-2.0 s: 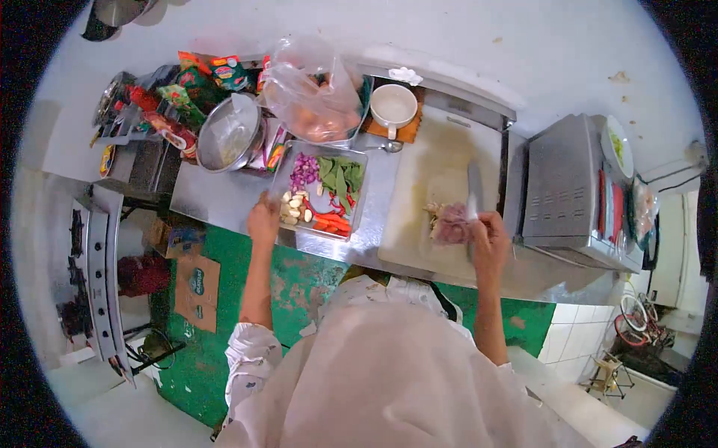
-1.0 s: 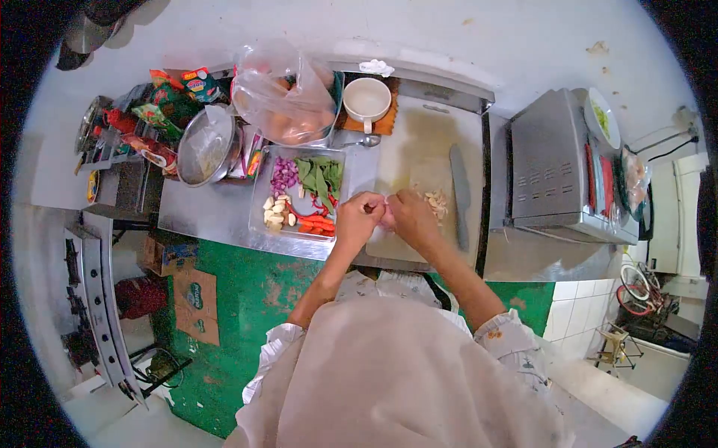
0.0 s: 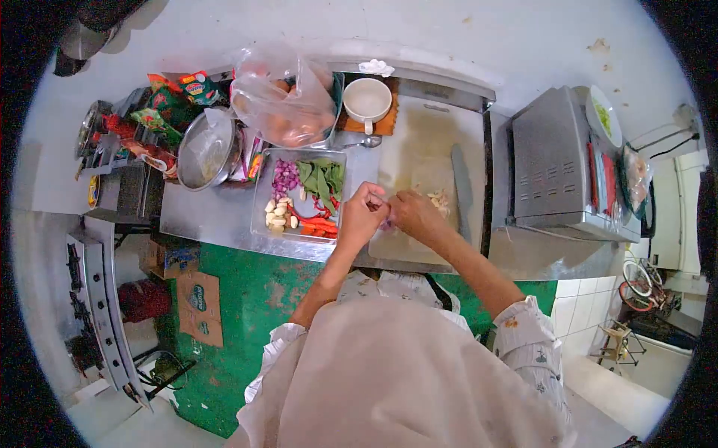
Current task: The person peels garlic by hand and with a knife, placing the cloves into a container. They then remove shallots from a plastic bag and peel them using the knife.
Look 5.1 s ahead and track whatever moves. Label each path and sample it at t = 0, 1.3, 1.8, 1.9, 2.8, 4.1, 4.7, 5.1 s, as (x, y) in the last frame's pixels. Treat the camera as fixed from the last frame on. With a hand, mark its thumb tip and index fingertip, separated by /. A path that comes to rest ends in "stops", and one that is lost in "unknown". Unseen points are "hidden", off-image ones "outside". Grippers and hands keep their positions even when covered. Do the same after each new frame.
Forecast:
small clear plastic bag of shallots: (387, 218) (389, 220) (387, 219) (386, 221) (383, 218) (394, 201) (390, 203) (388, 215)
left hand: (385, 201)/(381, 189) (384, 200)/(379, 188) (383, 201)/(375, 185) (384, 203)/(376, 186) (381, 199)/(373, 184) (394, 187)/(399, 182) (386, 196)/(382, 197) (384, 200)/(375, 199)
right hand: (389, 218)/(395, 204) (396, 205)/(400, 200) (394, 210)/(401, 207) (391, 212)/(399, 207) (396, 208)/(399, 202) (405, 171)/(406, 163) (407, 186)/(409, 185) (405, 190)/(405, 188)

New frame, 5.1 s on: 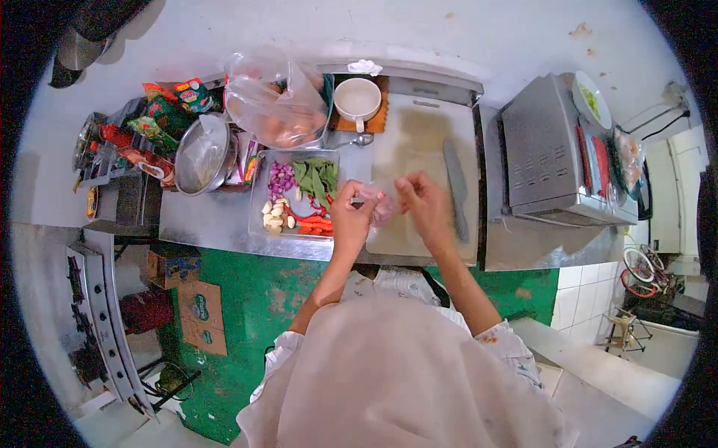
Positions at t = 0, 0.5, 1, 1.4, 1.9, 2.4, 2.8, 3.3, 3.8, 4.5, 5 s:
large grey kitchen knife: (457, 188) (457, 188) (457, 188) (457, 188) (457, 188) (457, 188) (457, 188) (457, 188) (457, 188) (458, 183) (459, 171)
small clear plastic bag of shallots: (383, 207) (380, 209) (374, 208) (384, 207) (381, 204) (372, 203) (360, 200) (362, 203) (361, 200) (355, 198) (355, 198)
small purple shallot: hidden hidden hidden hidden hidden hidden hidden hidden hidden (404, 190) (422, 186)
left hand: (378, 192)/(368, 192) (376, 193)/(379, 196) (349, 190)/(351, 193) (374, 204)/(371, 203) (375, 192)/(374, 191) (360, 191)/(359, 188) (348, 186)/(346, 184) (355, 185)/(346, 190) (348, 181)/(334, 174) (400, 187)/(401, 180) (422, 182)/(421, 175)
right hand: (397, 181)/(398, 180) (389, 187)/(386, 188) (389, 200)/(386, 197) (399, 191)/(395, 183) (394, 191)/(398, 174) (384, 187)/(382, 177) (367, 184)/(367, 175) (372, 194)/(374, 189) (370, 186)/(373, 180) (457, 203)/(467, 189) (466, 193)/(465, 177)

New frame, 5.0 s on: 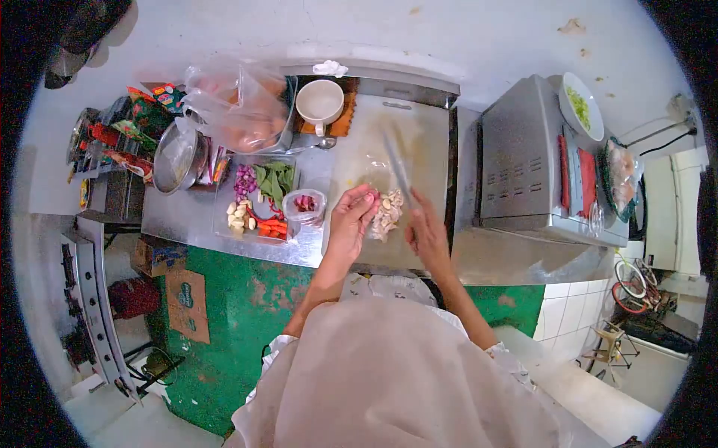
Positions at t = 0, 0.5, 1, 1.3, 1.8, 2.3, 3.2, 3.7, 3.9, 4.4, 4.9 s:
large grey kitchen knife: (404, 185) (372, 195) (374, 193) (371, 183) (391, 185) (391, 185) (388, 185) (381, 186) (370, 195) (368, 186) (374, 184)
left hand: (367, 194)/(369, 186) (368, 199)/(368, 187) (374, 200)/(371, 190) (374, 198)/(372, 189) (368, 190)/(370, 183) (378, 190)/(377, 183) (356, 187)/(359, 182) (355, 187)/(359, 182) (357, 185)/(362, 179) (359, 187)/(365, 181) (362, 185)/(361, 174)
right hand: (414, 208)/(419, 189) (391, 223)/(396, 194) (387, 218)/(386, 193) (386, 209)/(384, 192) (403, 194)/(391, 190) (403, 196)/(393, 190) (393, 187)/(391, 182) (390, 202)/(389, 176) (383, 210)/(385, 176) (382, 208)/(377, 181) (388, 202)/(385, 181)

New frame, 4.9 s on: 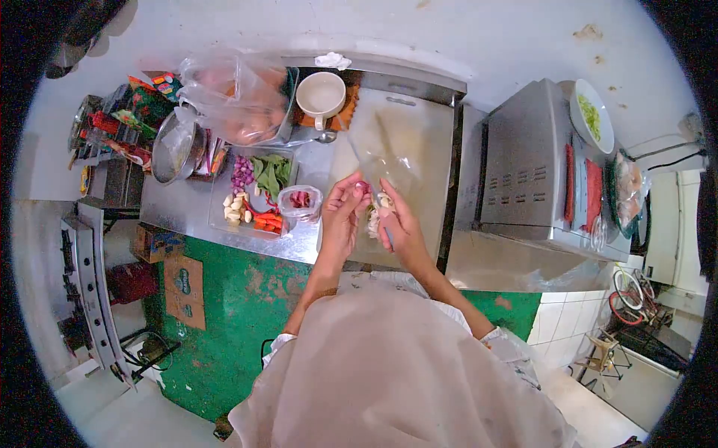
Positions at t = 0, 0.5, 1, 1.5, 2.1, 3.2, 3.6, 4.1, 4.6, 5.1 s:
right hand: (384, 205)/(382, 182) (373, 212)/(373, 181) (380, 206)/(375, 184) (385, 197)/(379, 181) (388, 194)/(381, 180) (392, 200)/(387, 181) (380, 212)/(378, 182) (393, 199)/(375, 198) (384, 206)/(379, 180) (388, 203)/(379, 183)

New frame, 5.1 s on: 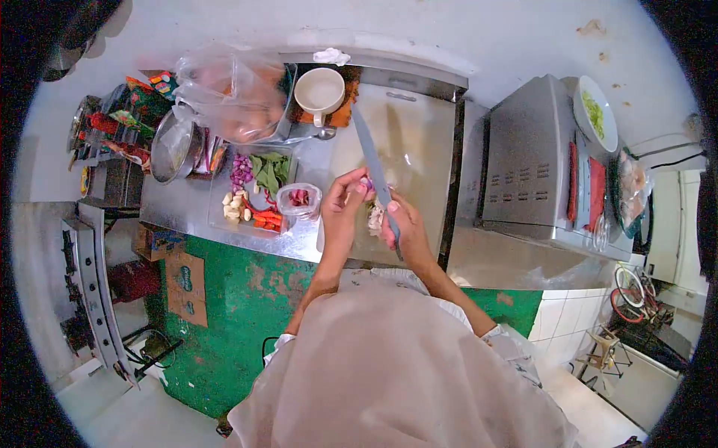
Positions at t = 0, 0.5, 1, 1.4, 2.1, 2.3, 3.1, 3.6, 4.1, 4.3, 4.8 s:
large grey kitchen knife: (378, 183) (389, 176) (392, 180) (404, 174) (392, 184) (379, 181) (365, 192) (369, 183) (363, 190) (361, 193) (376, 182)
small purple shallot: (366, 184) (364, 184) (354, 182) (351, 182) (351, 183) (355, 183) (352, 190) (358, 185) (354, 189) (356, 188) (363, 183)
left hand: (369, 185)/(360, 169) (363, 183)/(357, 170) (351, 180)/(345, 169) (348, 180)/(344, 168) (348, 183)/(347, 171) (351, 183)/(351, 172) (352, 185)/(354, 176) (353, 183)/(355, 172) (349, 184)/(353, 174) (349, 183)/(354, 174) (356, 180)/(358, 169)
right hand: (387, 202)/(379, 181) (396, 191)/(387, 177) (402, 185)/(388, 188) (415, 177)/(406, 201) (399, 180)/(385, 183) (388, 197)/(388, 179) (377, 208)/(374, 177) (384, 206)/(378, 182) (378, 208)/(374, 178) (375, 212)/(372, 186) (388, 197)/(378, 185)

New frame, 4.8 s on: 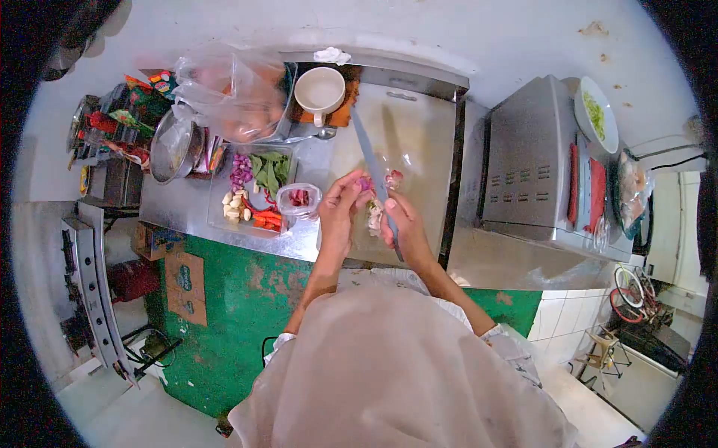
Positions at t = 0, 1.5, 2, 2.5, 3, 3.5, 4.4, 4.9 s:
large grey kitchen knife: (377, 183) (363, 188) (382, 180) (390, 185) (391, 183) (397, 173) (398, 183) (401, 186)
small purple shallot: (363, 184) (357, 192) (368, 185) (367, 185) (367, 189) (360, 185) (234, 212) (230, 188)
left hand: (357, 180)/(359, 169) (353, 184)/(355, 177) (364, 180)/(364, 170) (371, 190)/(356, 169) (371, 192)/(368, 178) (356, 188)/(354, 171) (240, 207)/(232, 199) (236, 182)/(227, 173)
right hand: (389, 197)/(379, 185) (373, 208)/(376, 178) (395, 190)/(381, 202) (407, 184)/(386, 201) (407, 182)/(388, 200) (406, 176)/(386, 182) (407, 181)/(404, 197) (410, 185)/(407, 205)

